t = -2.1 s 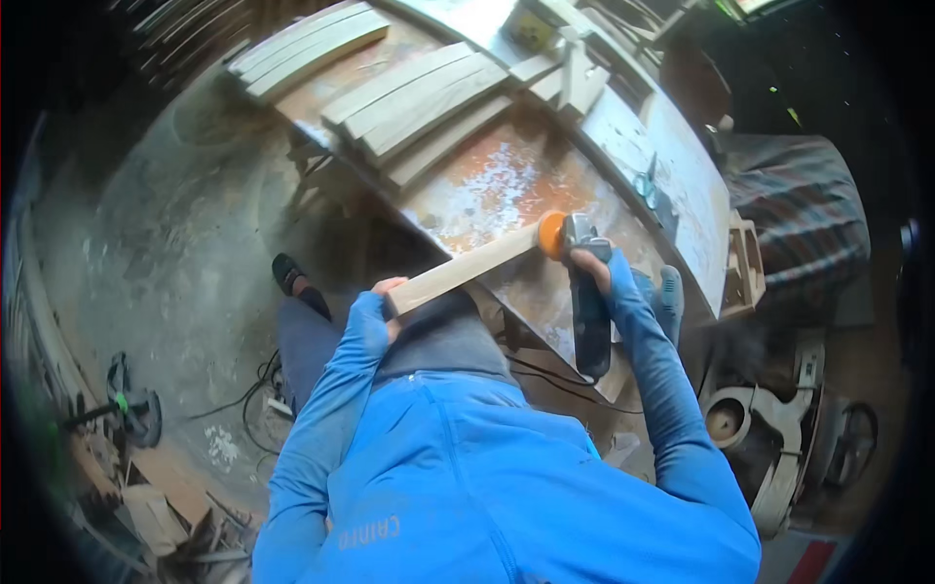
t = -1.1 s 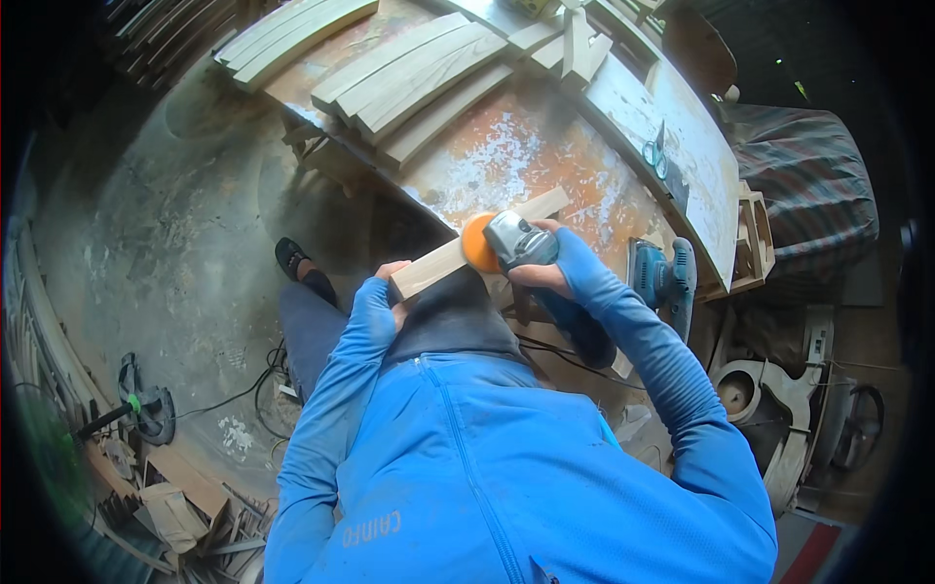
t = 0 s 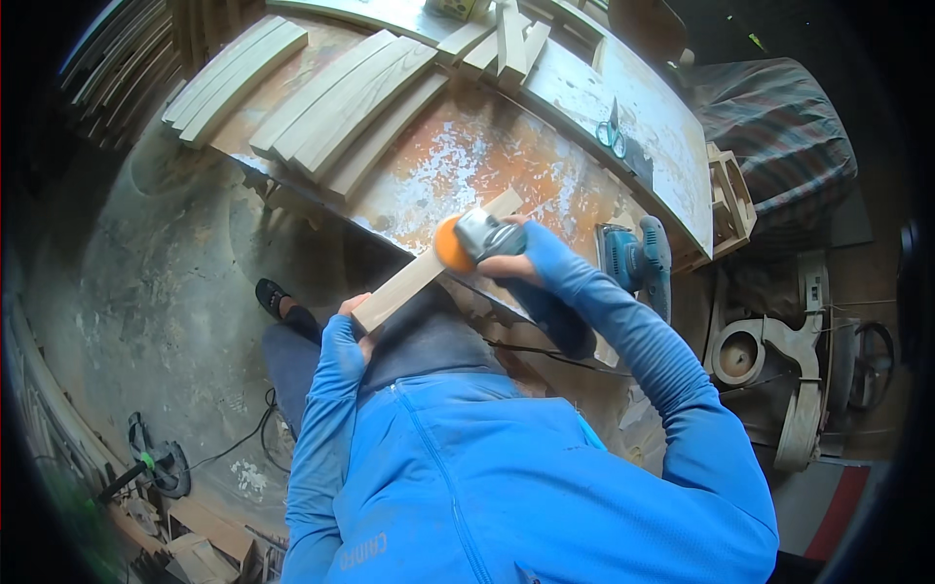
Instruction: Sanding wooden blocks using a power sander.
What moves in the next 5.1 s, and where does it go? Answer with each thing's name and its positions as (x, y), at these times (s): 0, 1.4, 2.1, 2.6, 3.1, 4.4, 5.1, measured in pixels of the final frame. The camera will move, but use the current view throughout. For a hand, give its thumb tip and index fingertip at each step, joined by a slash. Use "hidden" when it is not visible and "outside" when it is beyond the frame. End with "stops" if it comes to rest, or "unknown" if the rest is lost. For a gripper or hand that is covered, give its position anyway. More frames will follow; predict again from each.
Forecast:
angle grinder with orange sanding disc: (523, 277) (543, 301) (533, 297) (544, 305) (539, 295) (536, 286) (459, 307)
curved pale wooden block: (431, 264) (316, 230) (263, 204) (262, 80) (245, 90) stops
curved pale wooden block: (318, 88) (318, 88) (318, 88) (318, 88) (318, 88) (435, 236) (442, 245)
left hand: (380, 329)/(370, 300) (360, 323)/(345, 279) (276, 280)/(252, 263) (234, 121)/(214, 97) (235, 132)/(211, 122) (352, 271)/(372, 287) (387, 315)/(376, 287)
right hand: (486, 271)/(498, 229) (592, 267)/(553, 264) (579, 258)/(545, 257) (592, 271)/(556, 266) (586, 268)/(551, 264) (572, 259)/(534, 256) (433, 323)/(438, 253)

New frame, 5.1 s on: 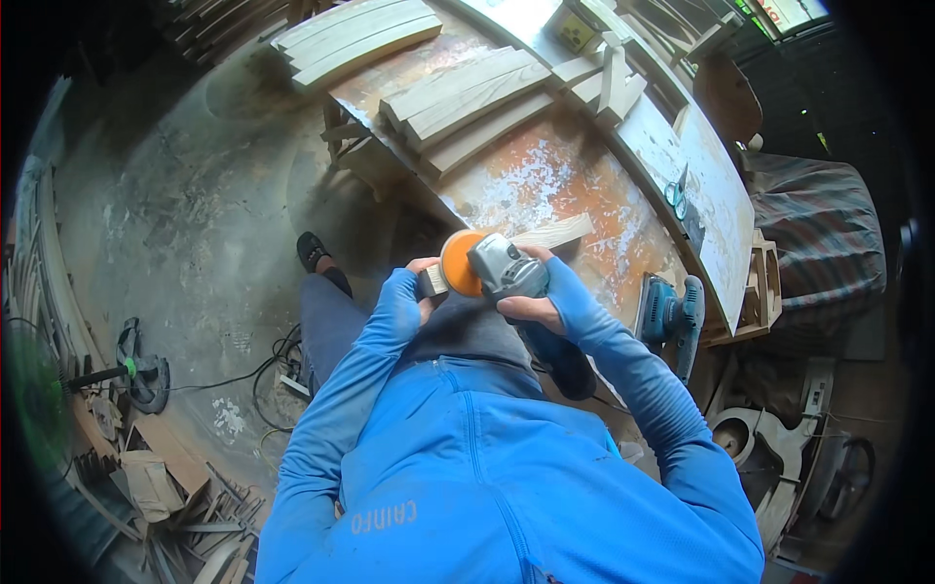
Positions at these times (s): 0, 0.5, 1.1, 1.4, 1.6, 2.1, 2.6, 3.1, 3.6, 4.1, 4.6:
angle grinder with orange sanding disc: (526, 302) (539, 305) (624, 285) (538, 305) (517, 308) (574, 292) (620, 282) (592, 302) (606, 303) (520, 316) (572, 303)
curved pale wooden block: (519, 245) (498, 256) (504, 253) (515, 253) (523, 250) (491, 258) (503, 258) (502, 258) (498, 264) (516, 257) (488, 268)
left hand: (444, 294)/(444, 264) (435, 296)/(435, 269) (428, 297)/(430, 267) (442, 300)/(438, 268) (443, 299)/(441, 270) (425, 301)/(422, 275) (426, 300)/(423, 273) (416, 302)/(417, 274) (424, 314)/(415, 279) (434, 311)/(428, 278) (417, 312)/(413, 286)
right hand: (502, 308)/(517, 250) (513, 306)/(527, 256) (611, 252)/(613, 248) (513, 309)/(523, 253) (491, 316)/(499, 255) (545, 281)/(558, 246) (610, 251)/(613, 242) (571, 286)/(581, 258) (635, 264)/(610, 260) (500, 328)/(504, 264) (549, 294)/(564, 257)

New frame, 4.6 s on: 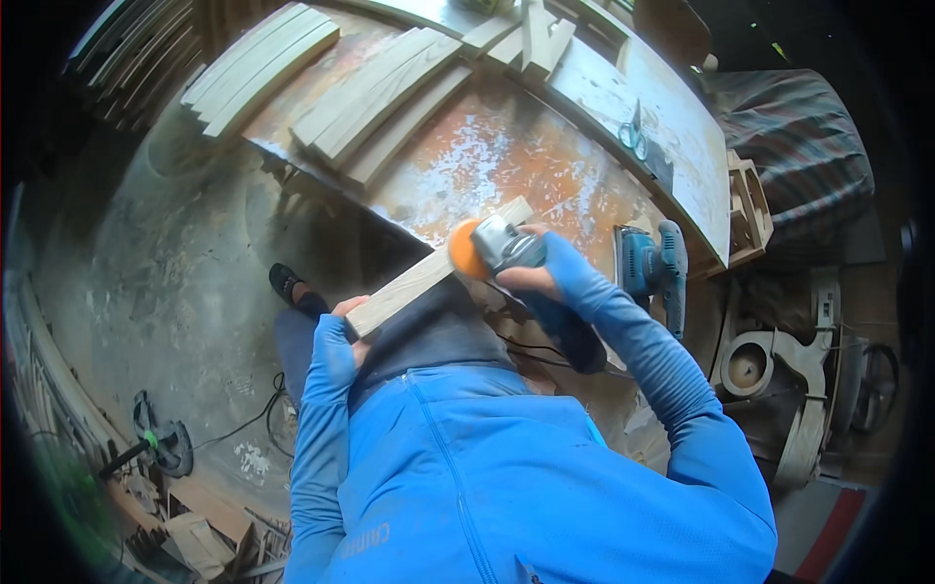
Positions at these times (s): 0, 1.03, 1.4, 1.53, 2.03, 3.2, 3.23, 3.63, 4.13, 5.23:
angle grinder with orange sanding disc: (533, 283) (553, 284) (535, 274) (536, 275) (522, 260) (543, 290) (540, 290) (558, 277) (494, 309) (498, 311)
curved pale wooden block: (435, 267) (301, 132) (223, 64) (253, 34) (249, 51) stops
curved pale wooden block: (377, 88) (377, 88) (377, 88) (377, 88) (377, 88) (331, 130) (355, 136) (452, 234) (470, 243) (470, 246)
left hand: (380, 326)/(369, 302) (248, 246)/(255, 253) (203, 109)/(194, 117) (219, 79)/(203, 79) (284, 113)/(269, 109) (264, 223)/(269, 212) (277, 244)/(283, 229) (402, 287)/(390, 263) (413, 314)/(399, 281) (408, 318)/(396, 287)
right hand: (504, 281)/(517, 234) (606, 264)/(567, 248) (579, 251)/(541, 243) (574, 249)/(540, 240) (557, 231)/(522, 229) (585, 255)/(553, 242) (584, 253)/(551, 243) (558, 251)/(551, 226) (464, 316)/(473, 248) (470, 325)/(480, 258)

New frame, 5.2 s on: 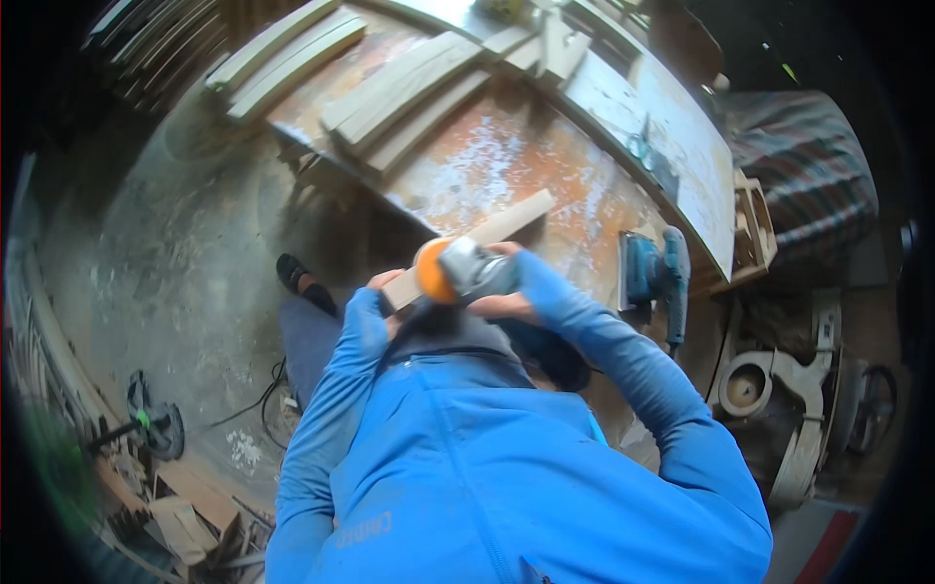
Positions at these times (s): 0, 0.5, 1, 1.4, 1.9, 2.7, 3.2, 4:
angle grinder with orange sanding disc: (504, 302) (592, 267) (521, 291) (487, 303) (558, 277) (538, 288) (496, 304) (593, 271)
curved pale wooden block: (479, 241) (463, 248) (452, 259) (476, 245) (456, 255) (456, 261) (477, 247) (463, 260)
right hand: (477, 312)/(489, 251) (566, 233)/(571, 220) (491, 293)/(496, 240) (456, 319)/(457, 255) (527, 256)/(543, 223) (508, 295)/(517, 238) (467, 311)/(473, 254) (575, 234)/(576, 224)

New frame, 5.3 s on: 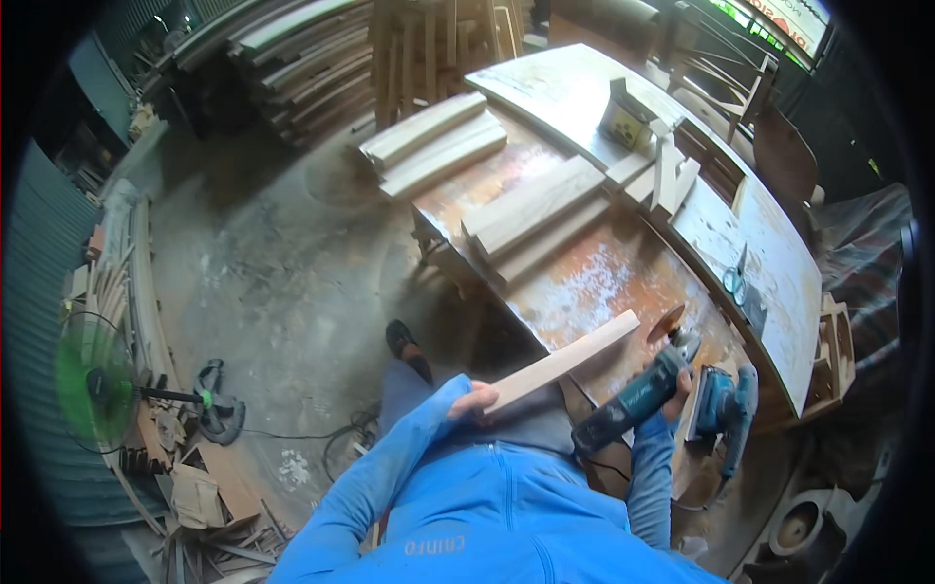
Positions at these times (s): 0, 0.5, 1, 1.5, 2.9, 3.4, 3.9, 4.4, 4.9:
angle grinder with orange sanding disc: (637, 397) (622, 404) (622, 399) (625, 390) (627, 409) (627, 397) (569, 406) (576, 406) (658, 382)
curved pale wooden block: (560, 362) (436, 163) (432, 138) (446, 134) (431, 139) stops
curved pale wooden block: (542, 210) (542, 210) (542, 210) (542, 210) (543, 280) (558, 346) (568, 345) (565, 348) (559, 352)
left hand: (495, 395)/(499, 403) (406, 205)/(390, 192) (397, 182)/(378, 147) (408, 170)/(392, 135) (469, 329)/(475, 317) (502, 382)/(498, 357) (505, 387)/(500, 359) (503, 388)/(499, 363) (494, 391)/(494, 364)
right hand: (686, 371)/(664, 353) (669, 377)/(647, 364) (665, 376)/(639, 367) (668, 384)/(637, 374) (674, 389)/(646, 374) (613, 384)/(638, 349) (542, 406)/(566, 357) (546, 406)/(571, 360) (641, 352)/(653, 337)

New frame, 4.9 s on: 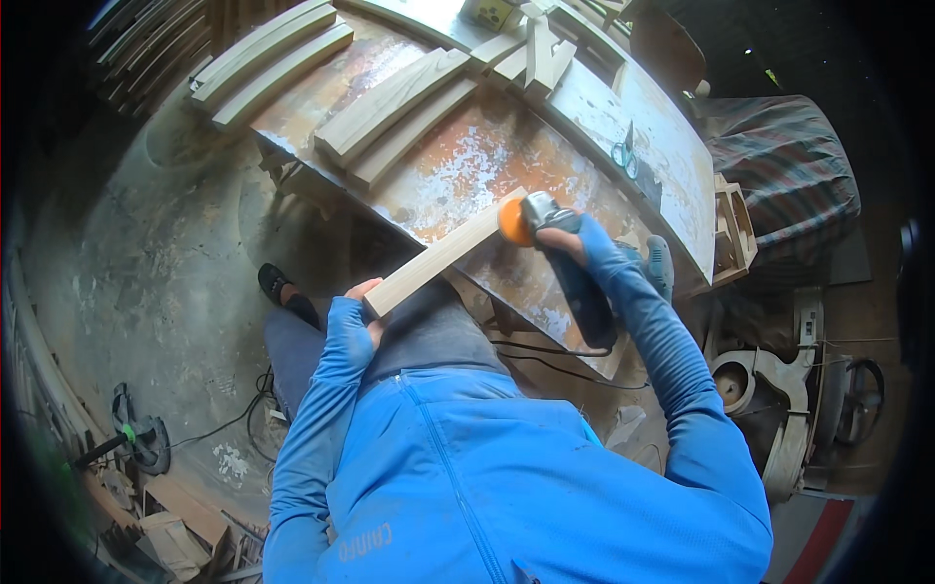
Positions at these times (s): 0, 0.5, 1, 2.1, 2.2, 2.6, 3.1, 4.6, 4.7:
angle grinder with orange sanding disc: (565, 266) (505, 290) (478, 301) (524, 290) (541, 280) (572, 264) (540, 268) (526, 284) (523, 282)
curved pale wooden block: (446, 253) (443, 257) (456, 248) (440, 260) (443, 259) (444, 258) (436, 267) (294, 54) (282, 51)
left hand: (385, 313)/(377, 283) (392, 312)/(379, 284) (393, 314)/(383, 287) (377, 326)/(370, 294) (377, 325)/(369, 294) (380, 331)/(371, 296) (378, 335)/(370, 300) (247, 120)/(228, 96) (236, 116)/(218, 95)
right hand: (540, 237)/(548, 219) (477, 295)/(482, 239) (444, 313)/(445, 253) (495, 289)/(505, 241) (512, 273)/(518, 237) (551, 232)/(556, 222) (509, 260)/(511, 231) (557, 251)/(532, 248) (554, 251)/(529, 249)

